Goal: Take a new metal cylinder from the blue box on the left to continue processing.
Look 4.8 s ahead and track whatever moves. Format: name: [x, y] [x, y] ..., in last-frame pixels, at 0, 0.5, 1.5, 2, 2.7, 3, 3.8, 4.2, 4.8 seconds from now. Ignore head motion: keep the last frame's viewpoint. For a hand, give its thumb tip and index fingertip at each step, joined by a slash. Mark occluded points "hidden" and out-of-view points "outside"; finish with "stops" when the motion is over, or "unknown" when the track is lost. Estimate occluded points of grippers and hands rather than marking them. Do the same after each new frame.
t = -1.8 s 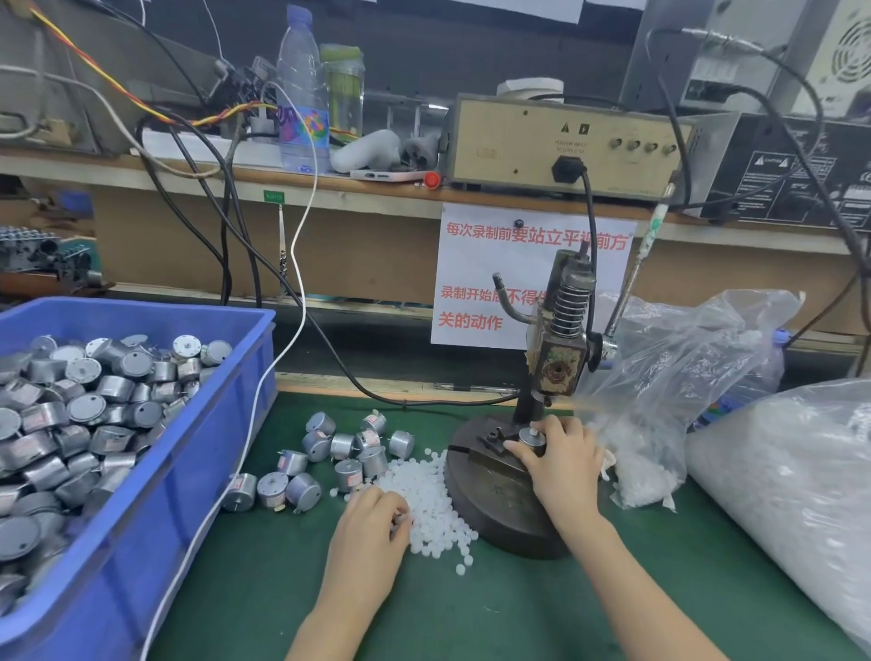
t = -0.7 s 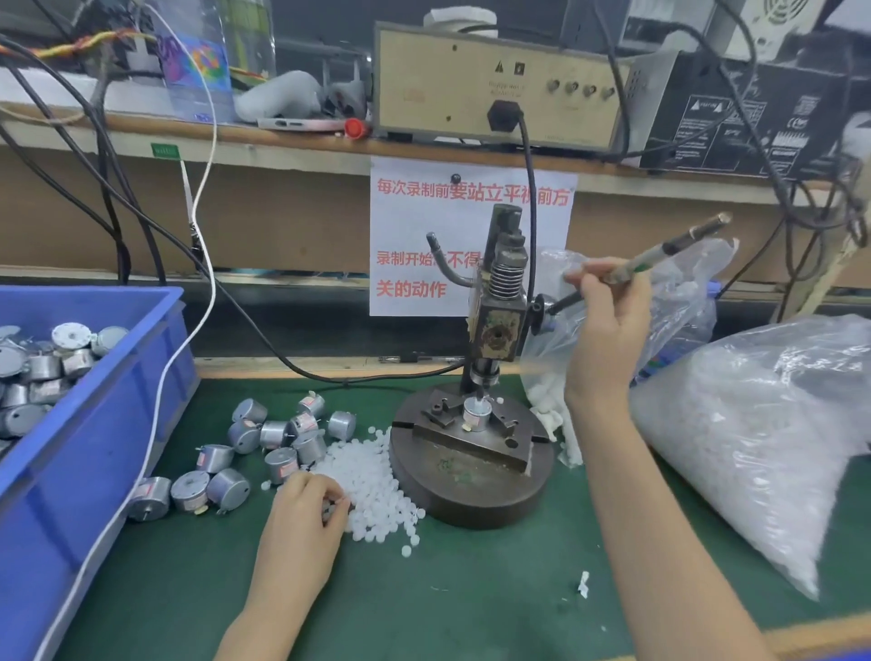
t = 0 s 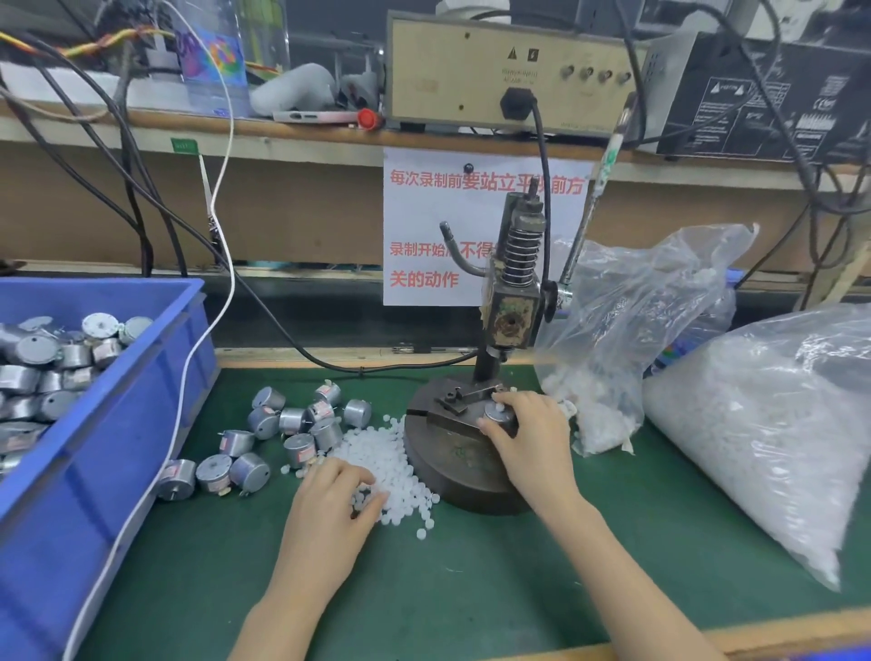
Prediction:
small metal cylinder motor: [499, 414] [585, 487] [569, 489] stops
small metal cylinder motor: [299, 450] [299, 450] [299, 450] [299, 450] [299, 450] [293, 450] [338, 492] [351, 507] [341, 514]
left hand: [380, 493]/[372, 488] [378, 486]/[378, 488] [361, 538]/[366, 530] [351, 539]/[361, 493] [343, 522]/[325, 536] [342, 522]/[340, 514] [303, 504]/[317, 493] stops
right hand: [480, 417]/[491, 397] [565, 481]/[576, 456] [398, 536]/[384, 518] [396, 541]/[399, 513] [282, 450]/[291, 418] [284, 457]/[305, 426] [328, 511]/[336, 479] [337, 509]/[336, 471] [335, 511]/[335, 459]

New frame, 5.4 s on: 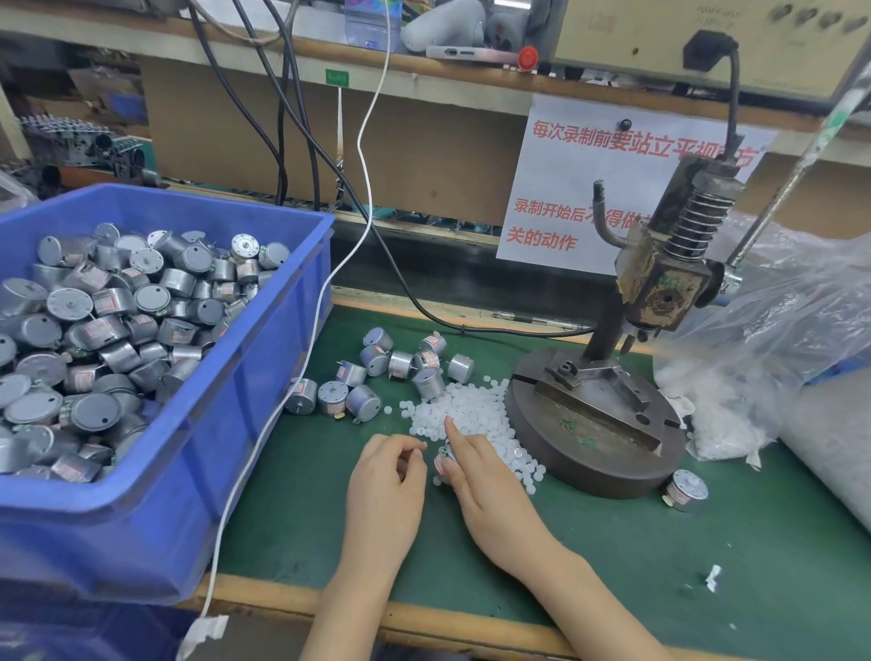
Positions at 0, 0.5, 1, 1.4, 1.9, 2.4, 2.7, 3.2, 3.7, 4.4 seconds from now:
small metal cylinder motor: [445, 461] [438, 460] [450, 448] [496, 443] [525, 423] [508, 424] [504, 427] [569, 402] [604, 381] [610, 381]
left hand: [411, 446]/[426, 442] [411, 443]/[425, 441] [428, 439]/[443, 447] [490, 453]/[497, 443] [533, 429]/[532, 421] [491, 417]/[498, 402] [490, 429]/[483, 393] [467, 447]/[478, 438] [483, 447]/[482, 442] [487, 447]/[485, 444]
right hand: [438, 456]/[438, 407] [426, 463]/[429, 409] [439, 455]/[439, 408] [470, 434]/[469, 428] [542, 410]/[515, 405] [487, 431]/[503, 408] [484, 441]/[494, 403] [548, 406]/[574, 380] [594, 385]/[616, 370] [690, 302]/[722, 259]

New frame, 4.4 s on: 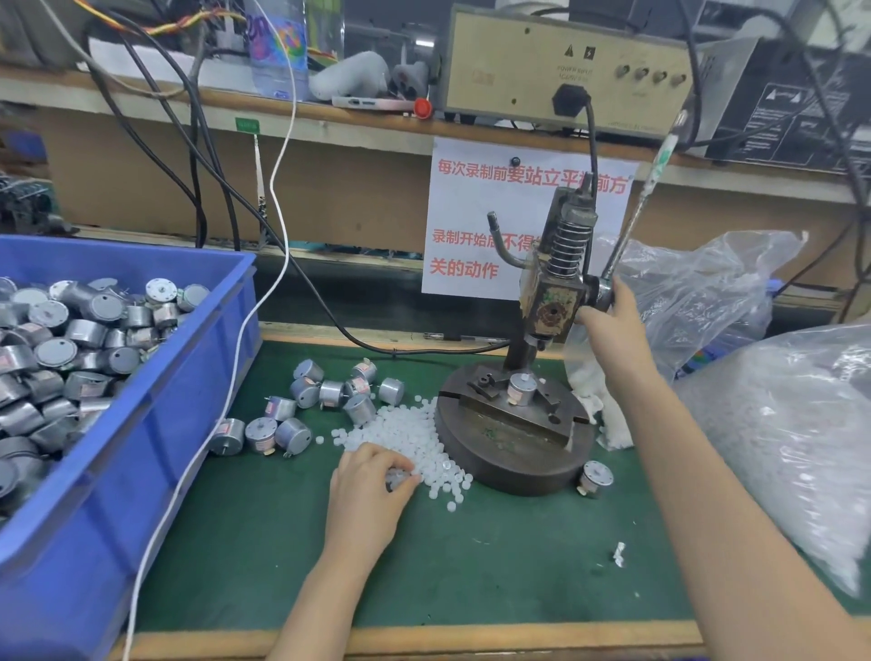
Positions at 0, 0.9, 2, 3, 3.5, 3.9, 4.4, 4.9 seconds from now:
small metal cylinder motor: [521, 388] [521, 388] [640, 484] [621, 476] stops
small metal cylinder motor: [391, 391] [391, 391] [391, 391] [388, 391] [391, 391] [396, 382] [440, 462] [446, 466]
metal press lever: [642, 198] [680, 216] [644, 195] stops
right hand: [578, 311]/[600, 273] [607, 325]/[616, 292] [623, 490]/[635, 467] [390, 396]/[390, 366] [388, 391]/[394, 376] [395, 388]/[395, 367] [428, 467]/[427, 432] [440, 457]/[434, 430]

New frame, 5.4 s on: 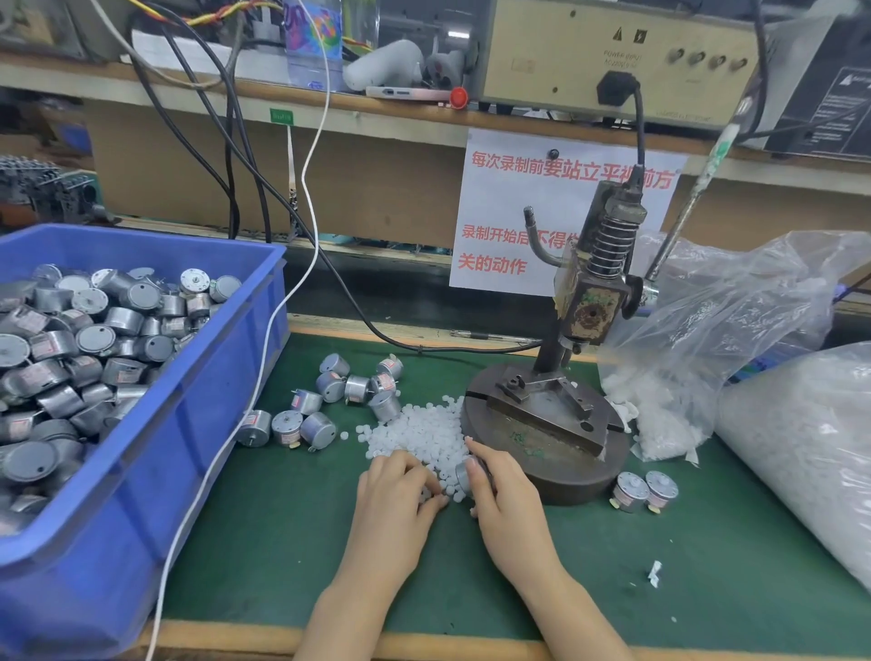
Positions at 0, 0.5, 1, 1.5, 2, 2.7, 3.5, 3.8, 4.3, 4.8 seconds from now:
small metal cylinder motor: [475, 472] [453, 487] [436, 497] [444, 491] [432, 492] [417, 485] [436, 479] [426, 472] [463, 464] [563, 400]
left hand: [452, 484]/[446, 480] [419, 479]/[433, 480] [418, 475]/[432, 474] [417, 474]/[432, 473] [416, 477]/[430, 476] [394, 471]/[417, 468] [448, 487]/[444, 454] [431, 491]/[434, 441] [437, 494]/[456, 448] [426, 505]/[428, 487]
right hand: [466, 458]/[460, 433] [456, 471]/[441, 439] [431, 489]/[423, 441] [444, 479]/[433, 437] [438, 512]/[429, 467] [422, 493]/[411, 455] [423, 503]/[420, 458] [432, 504]/[420, 452] [443, 480]/[453, 442] [538, 400]/[566, 387]

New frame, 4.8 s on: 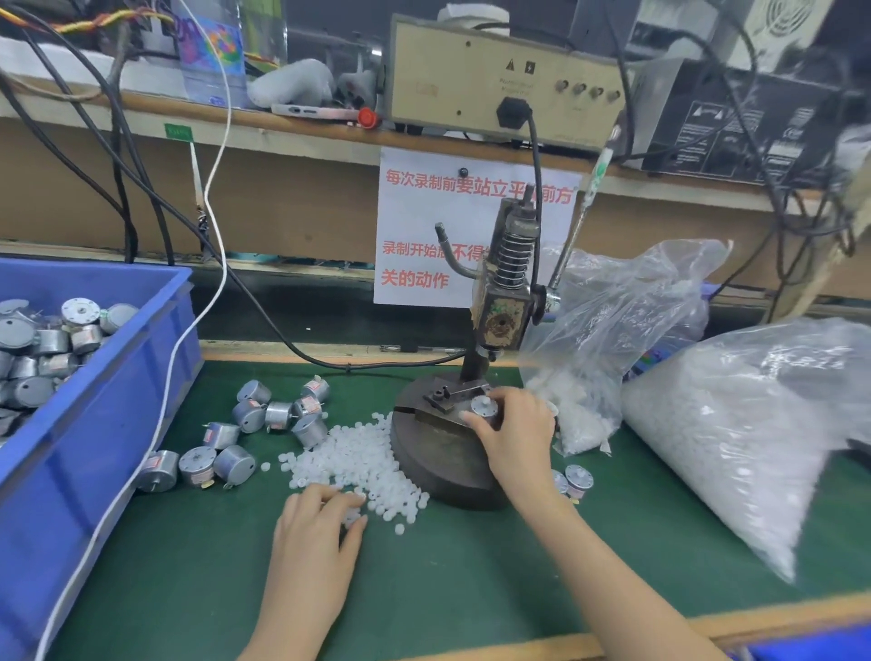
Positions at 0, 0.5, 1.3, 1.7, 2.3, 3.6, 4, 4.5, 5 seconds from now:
small metal cylinder motor: [483, 408] [479, 396] [476, 402] [476, 402] [476, 398] [602, 485] stops
small metal cylinder motor: [310, 431] [310, 431] [310, 431] [310, 431] [310, 431] [310, 431] [308, 428] [313, 421] [396, 491]
metal press lever: [585, 207] [585, 207] [641, 262] [637, 258] [584, 206] stops
left hand: [357, 529]/[359, 510] [353, 509]/[352, 498] [341, 507]/[349, 502] [341, 503]/[345, 495] [369, 521]/[385, 512] [374, 520]/[382, 513] [374, 517]/[379, 507] [371, 513]/[374, 512] [368, 505]/[376, 504]
right hand: [464, 408]/[490, 394] [457, 392]/[494, 362] [572, 274]/[573, 289] [572, 286]/[568, 275] [467, 400]/[483, 380] [455, 459]/[445, 441] [309, 427]/[322, 403] [298, 424]/[318, 413] [368, 495]/[382, 481]

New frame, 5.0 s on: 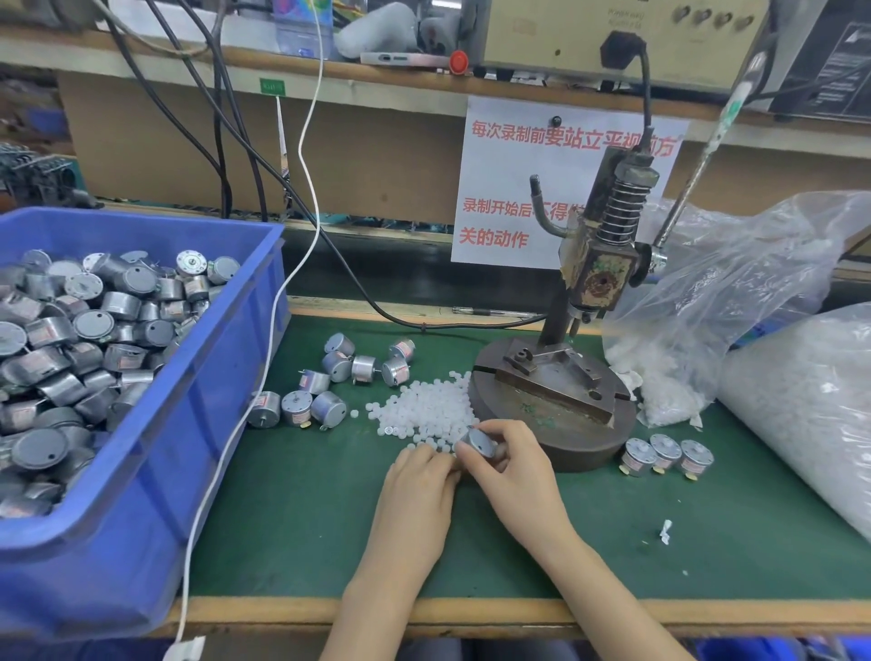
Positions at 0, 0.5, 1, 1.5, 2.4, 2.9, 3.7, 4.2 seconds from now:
small metal cylinder motor: [482, 444] [467, 461] [451, 467] [446, 465] [467, 452] [503, 438] [562, 364] [563, 361]
left hand: [453, 456]/[458, 456] [428, 446]/[438, 459] [425, 448]/[437, 463] [420, 447]/[434, 458] [434, 448]/[450, 464] [432, 451]/[447, 459] [426, 457]/[438, 441] [424, 453]/[438, 438]
right hand: [454, 447]/[470, 434] [460, 449]/[455, 414] [445, 456]/[440, 413] [436, 465]/[438, 411] [450, 459]/[455, 419] [483, 451]/[497, 415] [544, 366]/[580, 326] [560, 355]/[591, 319]

